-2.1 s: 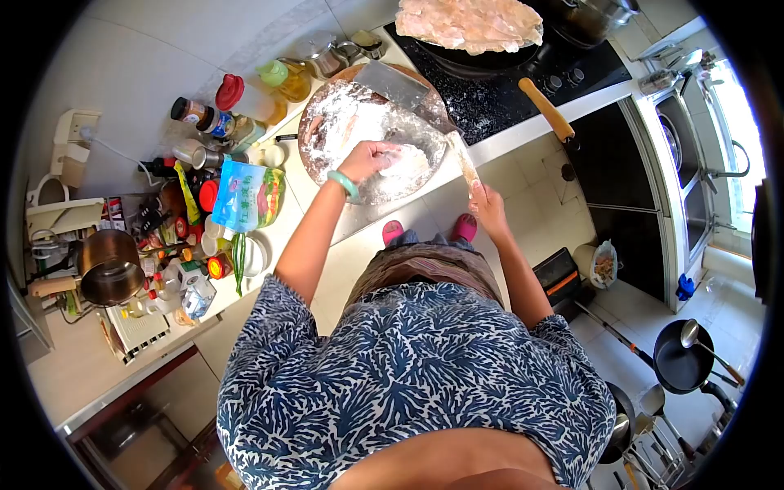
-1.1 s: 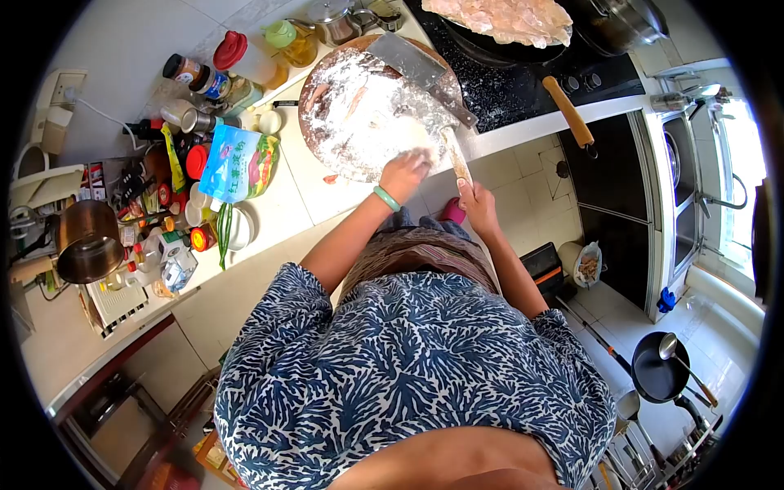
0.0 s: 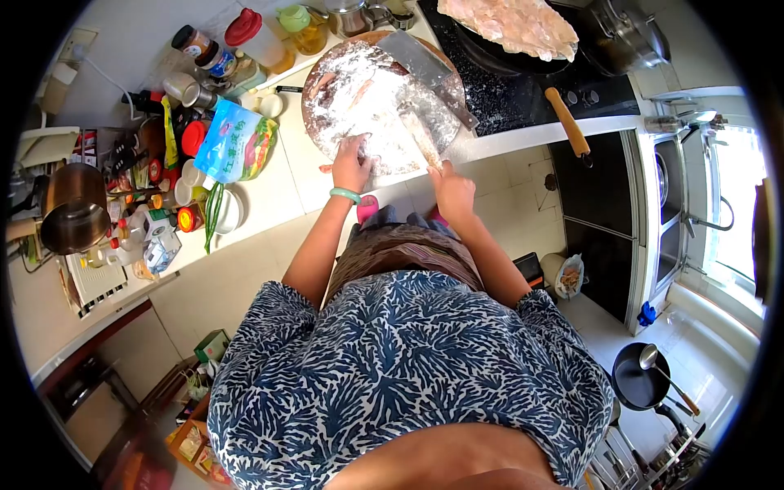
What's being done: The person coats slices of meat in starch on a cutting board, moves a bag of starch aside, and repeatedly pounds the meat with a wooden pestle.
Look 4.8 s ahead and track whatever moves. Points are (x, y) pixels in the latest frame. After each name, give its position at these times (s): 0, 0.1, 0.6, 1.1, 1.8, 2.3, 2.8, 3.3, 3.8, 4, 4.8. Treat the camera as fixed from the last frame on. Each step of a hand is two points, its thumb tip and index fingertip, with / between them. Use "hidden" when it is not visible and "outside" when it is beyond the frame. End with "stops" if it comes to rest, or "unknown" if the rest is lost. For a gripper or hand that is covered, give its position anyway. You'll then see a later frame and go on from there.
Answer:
wooden pestle: (424, 142) (419, 150) (420, 144) (425, 139) (452, 143) (444, 150) (416, 138) (423, 136) (412, 142) (413, 144) (405, 149)
large starch-coated meat slice: (392, 138) (390, 138) (388, 141) (393, 138) (397, 103) (389, 136) (391, 132) (394, 135) (390, 139) (390, 140) (385, 145)
left hand: (374, 156)/(366, 132) (374, 153)/(365, 130) (375, 156)/(362, 129) (378, 127)/(372, 111) (402, 103)/(398, 99) (399, 146)/(399, 147) (391, 166)/(398, 145) (382, 172)/(390, 150) (379, 176)/(374, 152) (379, 174)/(364, 150) (380, 173)/(361, 153)
right hand: (427, 169)/(440, 174) (427, 171)/(441, 175) (431, 165)/(446, 169) (436, 162)/(450, 168) (461, 166)/(465, 179) (454, 171)/(457, 184) (428, 164)/(444, 167) (433, 157)/(449, 160) (430, 161)/(446, 162) (428, 163)/(443, 163) (425, 166)/(440, 165)

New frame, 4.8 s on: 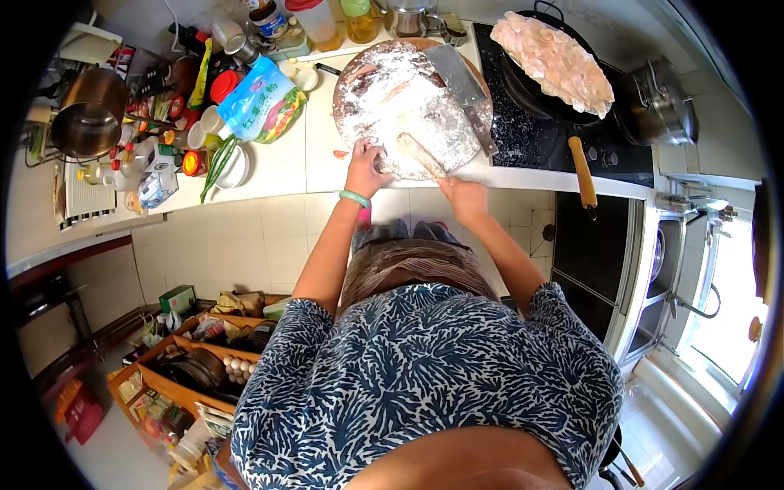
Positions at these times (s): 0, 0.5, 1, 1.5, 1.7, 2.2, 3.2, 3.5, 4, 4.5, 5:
wooden pestle: (424, 158) (431, 149) (464, 155) (494, 186) (494, 178) (428, 151) (420, 159) (440, 148) (458, 143) (457, 152) (446, 149)
large starch-coated meat slice: (407, 148) (413, 147) (410, 108) (436, 144) (436, 123) (405, 147) (402, 149) (409, 148) (417, 148) stops
left hand: (394, 174)/(381, 149) (395, 173)/(382, 148) (409, 103)/(413, 92) (438, 120)/(442, 111) (431, 113)/(428, 98) (390, 150)/(380, 139) (387, 149)/(366, 140) stops
right hand: (439, 179)/(452, 183) (441, 175)/(455, 178) (484, 180)/(471, 194) (510, 203)/(502, 217) (511, 198)/(503, 214) (433, 176)/(438, 185) (424, 182)/(437, 191) (441, 171)/(453, 182) (454, 167)/(464, 180) (458, 173)/(468, 184) (448, 175)/(458, 184)

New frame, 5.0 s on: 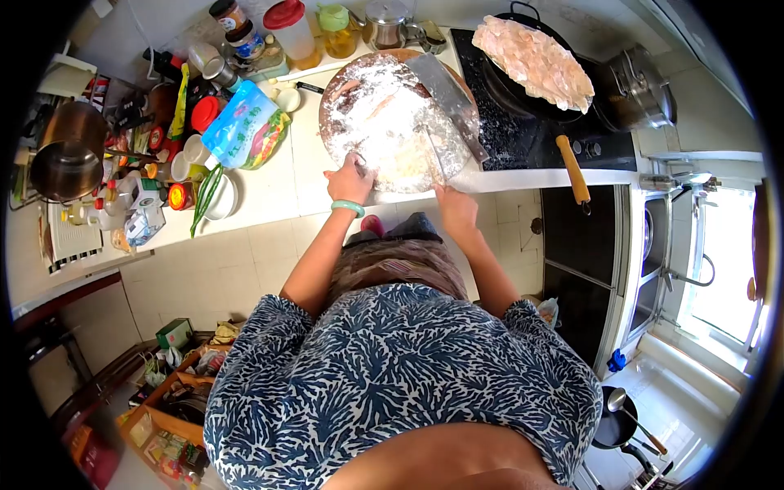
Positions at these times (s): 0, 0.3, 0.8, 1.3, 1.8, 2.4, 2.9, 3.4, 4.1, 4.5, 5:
wooden pestle: (434, 159) (428, 156) (430, 151) (413, 161) (424, 156) (422, 137) (419, 169) (398, 174) (422, 91) (433, 58) (433, 58)
steel cleaver: (443, 92) (443, 92) (443, 92) (443, 92) (443, 92) (443, 92) (443, 92) (443, 92) (443, 92) (444, 102) (407, 167)
left hand: (378, 168)/(358, 161) (378, 167)/(359, 161) (372, 166)/(356, 162) (361, 160)/(351, 159) (409, 150)/(413, 123) (378, 144)/(361, 123) (357, 173)/(342, 165) (340, 172)/(341, 164) (372, 162)/(361, 157) (365, 165)/(358, 159) (370, 151)/(370, 144)
right hand: (438, 185)/(449, 192) (437, 181)/(449, 190) (446, 173)/(435, 183) (439, 171)/(442, 174) (428, 174)/(443, 147) (434, 156)/(438, 144) (427, 196)/(437, 192) (404, 199)/(416, 198) (438, 115)/(454, 101) (452, 145)/(464, 133) (430, 217)/(435, 225)

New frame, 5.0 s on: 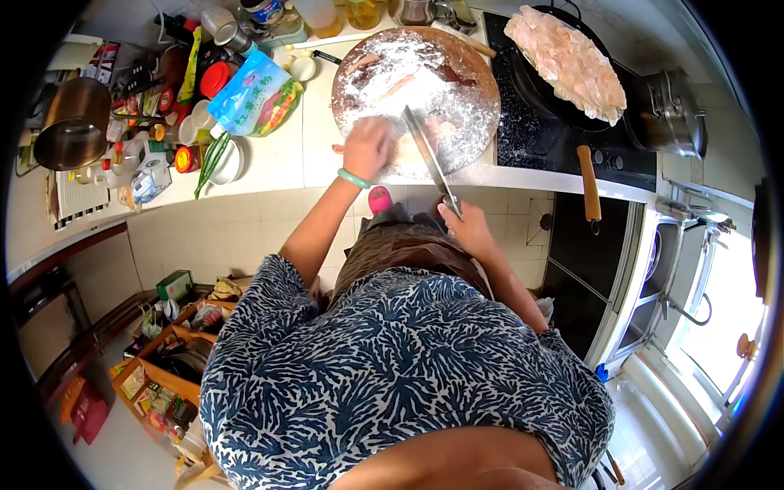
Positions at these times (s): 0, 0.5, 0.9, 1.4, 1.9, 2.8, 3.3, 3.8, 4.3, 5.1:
wooden pestle: (464, 39) (464, 39) (464, 39) (464, 39) (464, 39) (471, 40) (468, 53) (419, 112) (440, 53) (464, 150)
steel cleaver: (425, 151) (409, 131) (425, 158) (467, 82) stops
large starch-coated meat slice: (426, 137) (433, 133) (433, 133) (433, 133) (426, 135) (433, 89) stops
small starch-coated meat slice: hidden hidden (404, 155) (389, 150) (389, 152) (376, 127) (366, 125) (362, 142) (420, 147) (425, 150)
left hand: (388, 130)/(389, 123) (395, 167)/(410, 153) (397, 166)/(410, 153) (388, 148)/(381, 141) (385, 142)/(380, 139) (370, 115)/(368, 103) (360, 119)/(357, 104) (364, 132)/(357, 122) (419, 139)/(416, 125) (394, 134)/(391, 122)
right hand: (444, 207)/(447, 215) (426, 181)/(440, 185) (447, 203)/(459, 212) (481, 122)/(498, 125) (436, 126)/(438, 112) (485, 42)/(482, 39) (483, 82)/(486, 80) (422, 126)/(432, 118) (450, 68)/(464, 68) (457, 177)/(464, 178)

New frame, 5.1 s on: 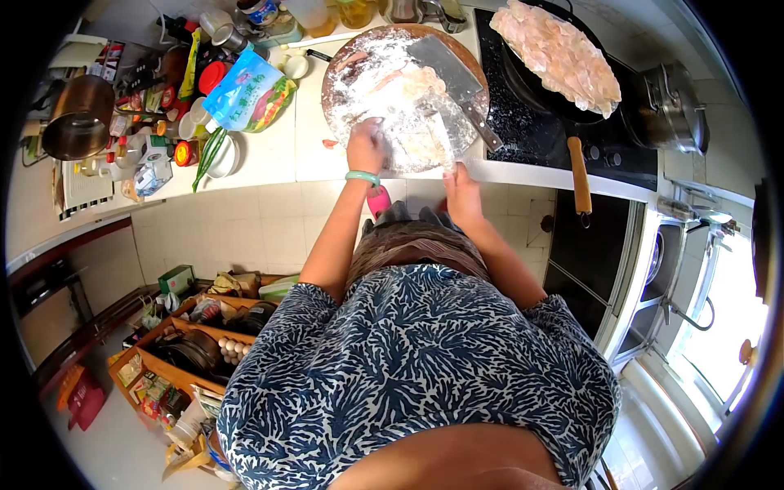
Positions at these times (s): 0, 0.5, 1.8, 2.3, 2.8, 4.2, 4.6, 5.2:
wooden pestle: (443, 143) (431, 145) (460, 144) (427, 135) (419, 145) (413, 149) (429, 143) (464, 145)
small starch-coated meat slice: (410, 145) (402, 143) (413, 130) (402, 148) (393, 146) (392, 149) (404, 145) (422, 130)
left hand: (380, 128)/(377, 117) (376, 134)/(370, 122) (414, 134)/(415, 121) (377, 149)/(373, 138) (371, 150)/(365, 138) (368, 148)/(364, 135) (390, 125)/(382, 113) (414, 122)/(407, 111)
right hand: (441, 170)/(449, 172) (432, 173)/(444, 176) (466, 166)/(461, 183) (429, 169)/(439, 173) (422, 170)/(436, 175) (419, 173)/(433, 175) (435, 170)/(446, 176) (473, 172)/(467, 186)

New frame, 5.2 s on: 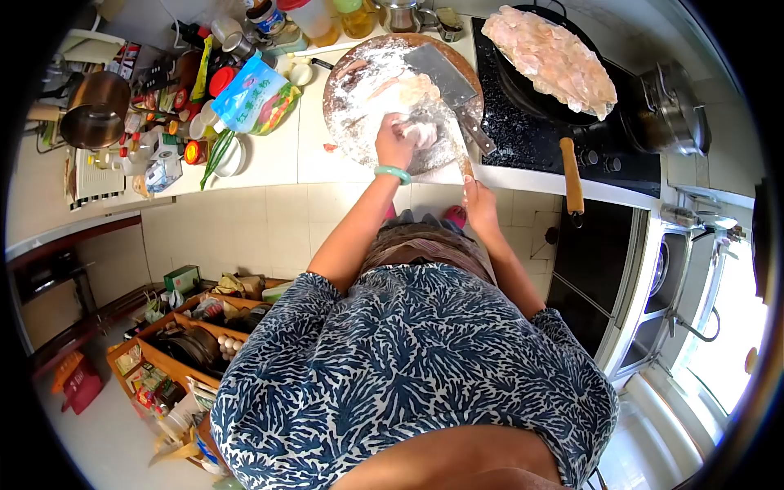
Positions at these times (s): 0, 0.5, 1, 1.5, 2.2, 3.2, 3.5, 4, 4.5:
wooden pestle: (461, 149) (433, 150) (425, 151) (424, 158) (430, 156) (460, 151) (466, 152) (432, 147) (423, 154)
small starch-coated meat slice: (420, 135) (415, 151) (413, 148) (412, 148) (414, 148) (417, 130) (408, 149) (417, 147) (411, 150)
left hand: (412, 128)/(405, 116) (407, 158)/(400, 150) (406, 154)/(396, 150) (407, 157)/(395, 153) (405, 161)/(399, 156) (412, 129)/(410, 125) (401, 151)/(412, 149) (391, 170)/(406, 147) (390, 176)/(400, 155)
right hand: (468, 175)/(464, 190) (440, 177)/(452, 182) (432, 179)/(445, 184) (432, 186)/(446, 188) (435, 179)/(448, 178) (462, 176)/(465, 186) (467, 176)/(469, 186) (435, 174)/(448, 174) (431, 177)/(446, 179)

